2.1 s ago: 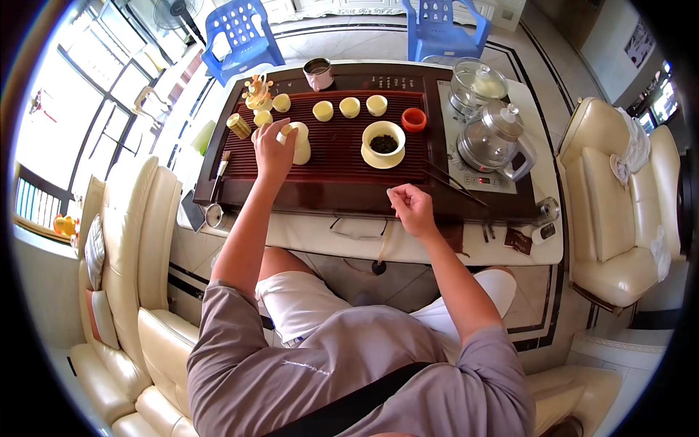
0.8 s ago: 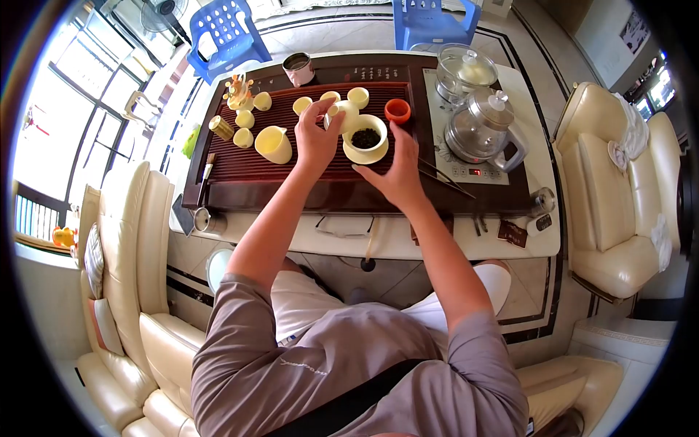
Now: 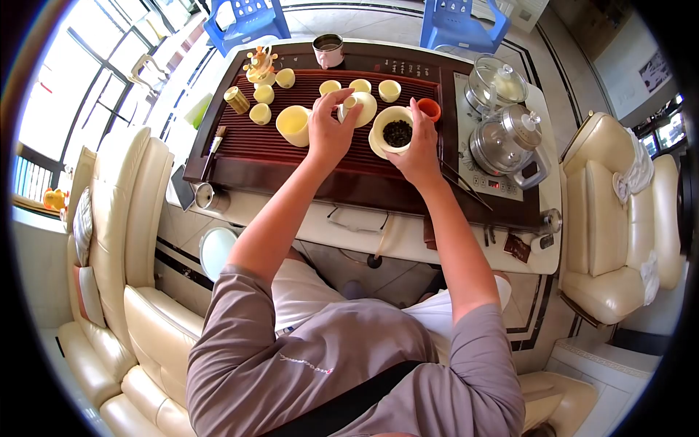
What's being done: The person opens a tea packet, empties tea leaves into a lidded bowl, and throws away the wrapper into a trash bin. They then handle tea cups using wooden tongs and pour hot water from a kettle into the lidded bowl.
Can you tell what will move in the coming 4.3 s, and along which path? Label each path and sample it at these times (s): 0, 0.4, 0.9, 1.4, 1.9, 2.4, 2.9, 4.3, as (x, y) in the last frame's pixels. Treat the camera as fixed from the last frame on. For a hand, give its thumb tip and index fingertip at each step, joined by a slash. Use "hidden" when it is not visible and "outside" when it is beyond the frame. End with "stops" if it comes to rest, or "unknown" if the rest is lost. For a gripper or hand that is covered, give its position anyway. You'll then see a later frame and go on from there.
cream gaiwan lid with knob: (359, 108) (381, 121) (402, 133) (402, 129) (394, 126) (393, 125) (392, 127) (437, 148)
cream gaiwan tea bowl: (395, 131) (397, 136) (401, 139) (400, 135) (391, 132) (391, 132) (391, 132) (442, 150)
left hand: (358, 106)/(351, 93) (379, 119)/(372, 105) (401, 134)/(392, 117) (388, 141)/(376, 118) (355, 158)/(344, 140) stops
right hand: (385, 147)/(414, 100) (383, 147)/(417, 97) (384, 150)/(413, 100) (384, 147)/(411, 107) (378, 143)/(403, 109) (388, 136)/(399, 111) (392, 128)/(394, 116) (441, 164)/(432, 130)

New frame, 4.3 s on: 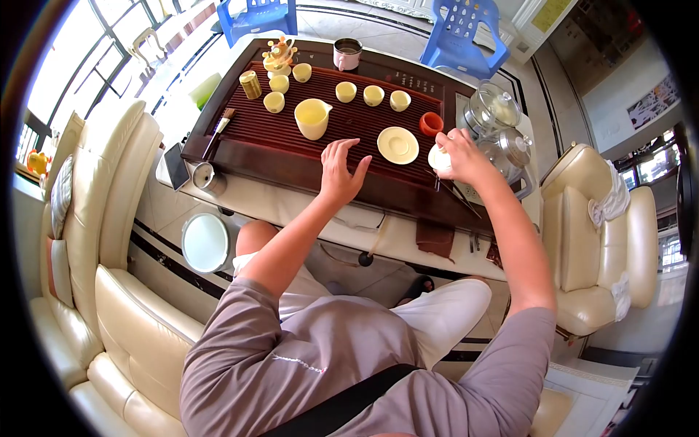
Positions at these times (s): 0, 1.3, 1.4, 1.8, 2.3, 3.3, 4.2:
cream gaiwan lid with knob: (440, 157) hidden hidden hidden (429, 163) (429, 168) (424, 171)
cream gaiwan tea bowl: (443, 160) (439, 163) (438, 164) (438, 161) (433, 165) (432, 170) (427, 173)
right hand: (441, 172)/(438, 140) (446, 168)/(425, 144) (446, 169)/(425, 146) (445, 164)/(424, 143) (439, 164)/(418, 144) (438, 170)/(419, 148) (435, 176)/(417, 151)

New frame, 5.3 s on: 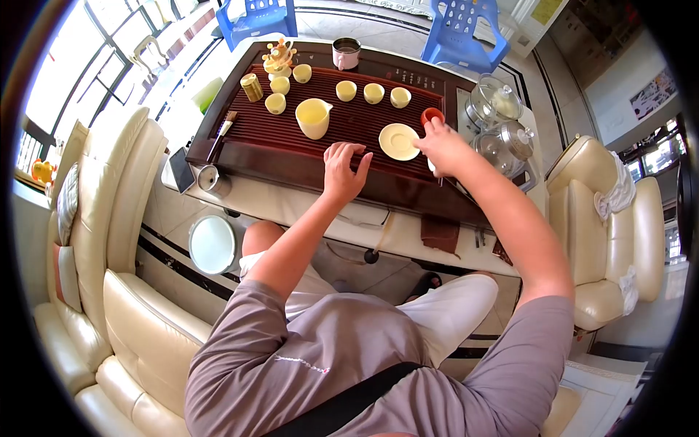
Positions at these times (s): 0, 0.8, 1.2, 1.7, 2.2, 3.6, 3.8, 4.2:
cream gaiwan lid with knob: (431, 164) hidden hidden (436, 138) (447, 130) hidden hidden hidden
cream gaiwan tea bowl: (435, 167) (455, 139) (445, 138) (431, 136) (443, 128) (455, 141) (447, 136) (448, 138)
right hand: (441, 164)/(423, 142) (426, 151)/(425, 148) (430, 150)/(424, 145) (427, 145)/(442, 124) (429, 138)/(448, 121) (428, 152)/(428, 151) (419, 149)/(421, 147) (423, 150)/(420, 148)

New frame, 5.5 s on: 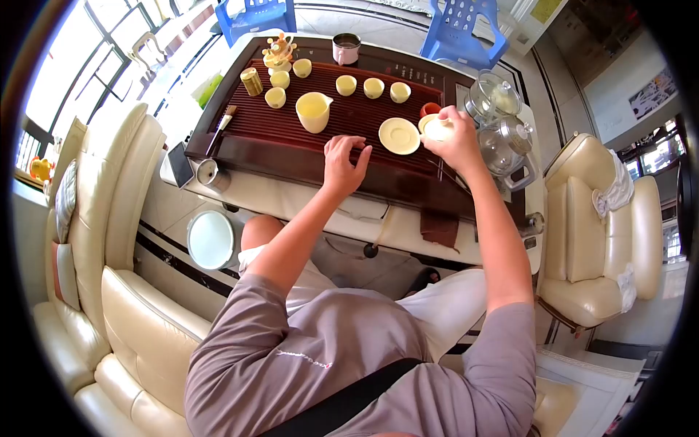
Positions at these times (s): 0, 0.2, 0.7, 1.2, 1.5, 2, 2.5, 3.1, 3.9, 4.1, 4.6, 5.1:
cream gaiwan lid with knob: (439, 130) (432, 138) (422, 142) (412, 146) (428, 136) (457, 126) (428, 146) (426, 146) (409, 128) (411, 136) (412, 145) (414, 145)
cream gaiwan tea bowl: (434, 129) (435, 140) (443, 137) (417, 147) (423, 135) (450, 125) (430, 147) (429, 147) (404, 129) (407, 137) (409, 143) (411, 144)
right hand: (429, 130)/(448, 112) (435, 146)/(437, 122) (419, 150)/(419, 149) (416, 152)/(410, 136) (417, 145)/(435, 124) (435, 138)/(456, 122) (432, 148)/(428, 138) (427, 148)/(422, 132) (394, 138)/(413, 121) (397, 147)/(414, 129) (397, 154)/(417, 137) (398, 154)/(418, 138)

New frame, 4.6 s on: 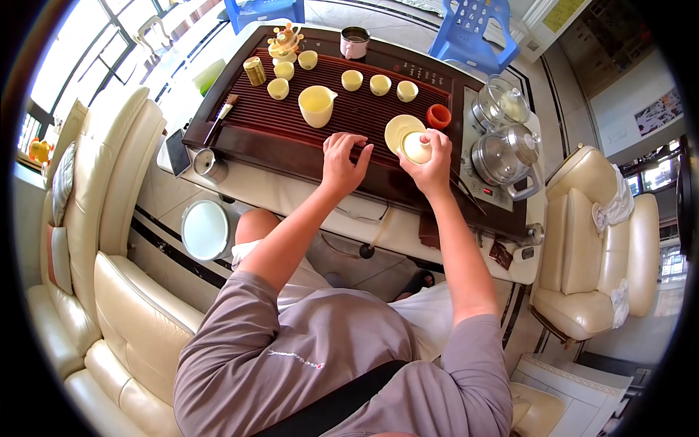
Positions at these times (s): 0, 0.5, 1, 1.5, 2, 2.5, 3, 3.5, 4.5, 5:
cream gaiwan lid with knob: (417, 146) (419, 147) (419, 134) (411, 120) (419, 126) (422, 125) (416, 124) (382, 113) (371, 135) (373, 137)
cream gaiwan tea bowl: (414, 144) (415, 145) (413, 136) (406, 122) (409, 126) stops
glass kettle with gray handle: (505, 154) (505, 154) (505, 154) (505, 154) (505, 154) (505, 154) (507, 156) (505, 155) (484, 159) (488, 151)
left hand: (370, 147)/(364, 142) (369, 147)/(364, 141) (370, 146)/(364, 142) (370, 147)/(366, 142) (375, 146)/(371, 137) (424, 128)/(420, 112) (417, 125)/(410, 113) (370, 114)/(376, 116) (355, 138)/(363, 140) (359, 139)/(367, 139)
right hand: (400, 155)/(422, 139) (401, 155)/(424, 141) (403, 142)/(424, 126) (395, 128)/(416, 112) (412, 125)/(425, 115) (551, 177)/(548, 177) (545, 169)/(527, 178) (545, 163)/(531, 173) (525, 133)/(522, 159) (525, 121)/(523, 148)

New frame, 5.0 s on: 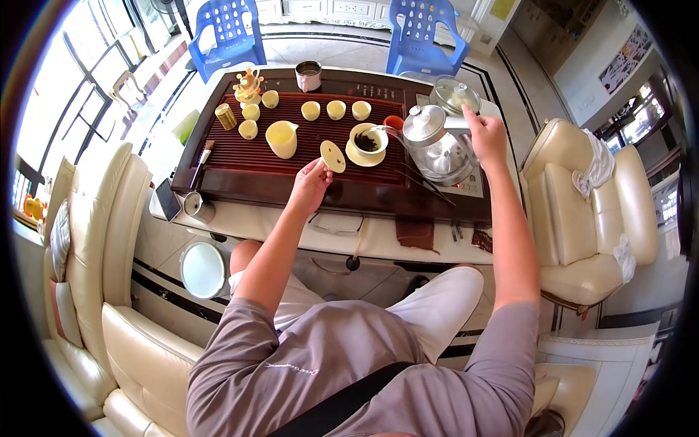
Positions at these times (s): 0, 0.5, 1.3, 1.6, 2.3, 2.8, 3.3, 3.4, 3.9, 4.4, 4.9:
cream gaiwan lid with knob: (333, 156) (333, 156) (335, 157) (334, 158) (337, 160) (367, 129) (374, 134) (374, 135) (371, 135) stops
glass kettle with gray handle: (438, 145) (442, 157) (448, 154) (435, 158) (436, 152) (463, 149) stops
left hand: (322, 160)/(329, 160) (323, 160)/(329, 161) (322, 160)/(329, 162) (321, 162)/(328, 162) (326, 163)/(333, 160) (361, 130)/(356, 126) (372, 134)/(368, 127) (372, 135)/(368, 127) (330, 155)/(326, 146) (314, 160)/(311, 156) (312, 160)/(310, 155)
right hand: (464, 108)/(470, 133) (469, 116)/(476, 141) (476, 117)/(480, 141) (461, 118)/(468, 142) (470, 116)/(474, 144) (509, 146)/(498, 154) (507, 147)/(496, 156) (506, 147)/(495, 157) (497, 140)/(501, 140) (366, 138)/(363, 126) (366, 131)/(364, 123)

